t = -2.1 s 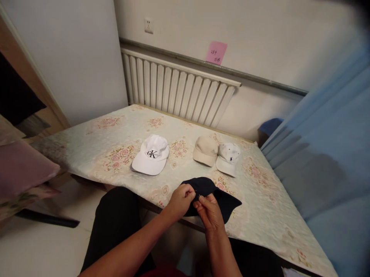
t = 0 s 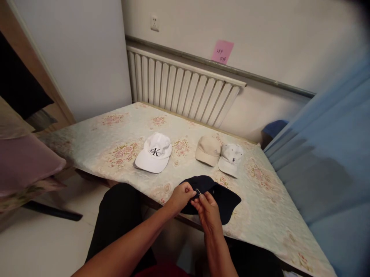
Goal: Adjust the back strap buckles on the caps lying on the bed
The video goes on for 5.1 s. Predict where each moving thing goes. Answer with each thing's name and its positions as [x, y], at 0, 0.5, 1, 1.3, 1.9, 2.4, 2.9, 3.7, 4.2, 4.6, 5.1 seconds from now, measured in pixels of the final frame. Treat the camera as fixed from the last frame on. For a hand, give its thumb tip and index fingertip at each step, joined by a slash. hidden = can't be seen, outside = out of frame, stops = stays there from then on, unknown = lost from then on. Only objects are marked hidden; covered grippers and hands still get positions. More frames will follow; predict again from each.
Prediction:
navy blue baseball cap: [208, 192] [207, 192] [207, 190] [206, 190] [202, 164] [203, 170] [205, 173] [207, 180] stops
left hand: [195, 192]/[192, 194] [195, 193]/[194, 194] [192, 199]/[193, 203] [197, 219]/[199, 214] [185, 160]/[192, 153] [192, 168]/[201, 164] [189, 169]/[194, 162] [181, 168]/[189, 162] [179, 167]/[191, 162] [180, 168]/[192, 165] [180, 169]/[193, 165]
right hand: [200, 194]/[202, 192] [199, 191]/[200, 197] [202, 190]/[202, 196] [206, 187]/[206, 191] [220, 173]/[222, 172] [222, 181]/[218, 176] [229, 184]/[224, 178] [238, 187]/[235, 178] [236, 189]/[238, 181] [239, 190]/[238, 183] [239, 191]/[239, 185]

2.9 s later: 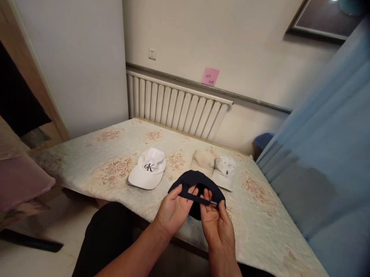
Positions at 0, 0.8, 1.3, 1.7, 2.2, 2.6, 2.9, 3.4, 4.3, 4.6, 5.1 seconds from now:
navy blue baseball cap: [197, 188] [200, 195] [200, 192] [201, 192] [201, 193] stops
left hand: [182, 185]/[186, 177] [175, 184]/[182, 177] [172, 183]/[183, 177] [174, 184]/[185, 180] [173, 185]/[186, 180] [176, 186]/[187, 182] [178, 186]/[187, 179] [177, 184]/[187, 176] [183, 188]/[191, 183] [182, 187]/[191, 181] [185, 188]/[194, 186]
right hand: [220, 198]/[216, 192] [229, 202]/[226, 192] [228, 204]/[230, 195] [231, 204]/[230, 197] [231, 205]/[231, 199] [226, 204]/[225, 200] [226, 204]/[224, 197] [231, 203]/[228, 196] [224, 203]/[221, 196] [225, 202]/[221, 196] [221, 202]/[217, 194]

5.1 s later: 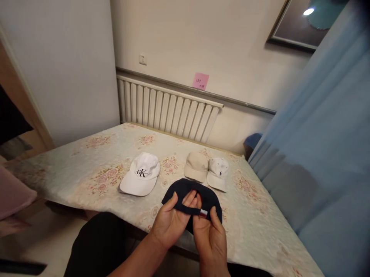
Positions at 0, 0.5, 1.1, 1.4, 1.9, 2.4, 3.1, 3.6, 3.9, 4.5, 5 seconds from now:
left hand: [178, 193]/[187, 189] [178, 191]/[184, 188] [175, 189]/[182, 187] [185, 196]/[187, 187] [189, 200]/[188, 187] [187, 200]/[185, 188] [177, 192]/[185, 188] [171, 189]/[177, 182] [167, 185]/[175, 177] [172, 188]/[181, 181] [175, 191]/[183, 183]
right hand: [213, 204]/[210, 196] [218, 204]/[215, 197] [218, 203]/[214, 196] [213, 202]/[207, 193] [214, 202]/[209, 193] [209, 203]/[202, 193] [210, 204]/[206, 197] [217, 204]/[214, 195] [219, 203]/[217, 195] [218, 205]/[215, 198] [219, 205]/[214, 197]

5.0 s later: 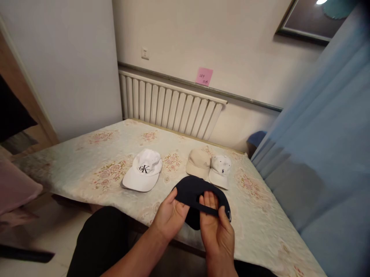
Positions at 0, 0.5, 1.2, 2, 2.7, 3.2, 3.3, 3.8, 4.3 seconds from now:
left hand: [177, 188]/[185, 180] [177, 189]/[185, 181] [178, 189]/[185, 182] [176, 188]/[181, 181] [172, 187]/[179, 180] [173, 190]/[180, 185] [179, 195]/[185, 189] [176, 192]/[190, 189] [181, 196]/[191, 192]

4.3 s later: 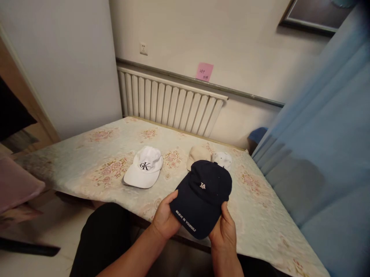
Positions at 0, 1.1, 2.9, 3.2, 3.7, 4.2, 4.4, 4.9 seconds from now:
navy blue baseball cap: [203, 196] [196, 212] [196, 202] [198, 202] [202, 198] [198, 194] [199, 195] [202, 196]
left hand: [182, 192]/[192, 188] [181, 189]/[196, 192] [193, 192]/[203, 194] [190, 190]/[202, 191] [175, 183]/[183, 178] [174, 186]/[179, 179] [180, 189]/[184, 183] [176, 188]/[183, 182]
right hand: [224, 200]/[217, 192] [216, 202]/[203, 198] unknown

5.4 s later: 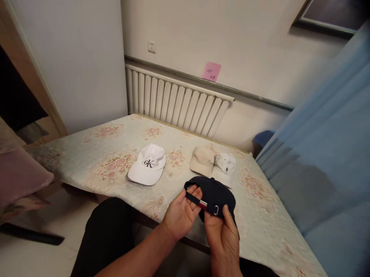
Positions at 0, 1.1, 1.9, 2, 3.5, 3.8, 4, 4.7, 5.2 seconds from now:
navy blue baseball cap: [212, 199] [210, 195] [210, 196] [207, 195] [184, 171] [177, 171] [177, 169] [183, 141] [180, 150]
left hand: [187, 190]/[194, 184] [205, 200]/[212, 192] [203, 189]/[208, 189] [202, 188]/[208, 187] [178, 172]/[184, 167] [170, 172]/[176, 166] [167, 167]/[174, 164] [165, 167]/[168, 169] [166, 169]/[168, 171]
right hand: [226, 202]/[226, 192] [226, 201]/[224, 192] [228, 233]/[234, 231] [223, 230]/[225, 228] unknown

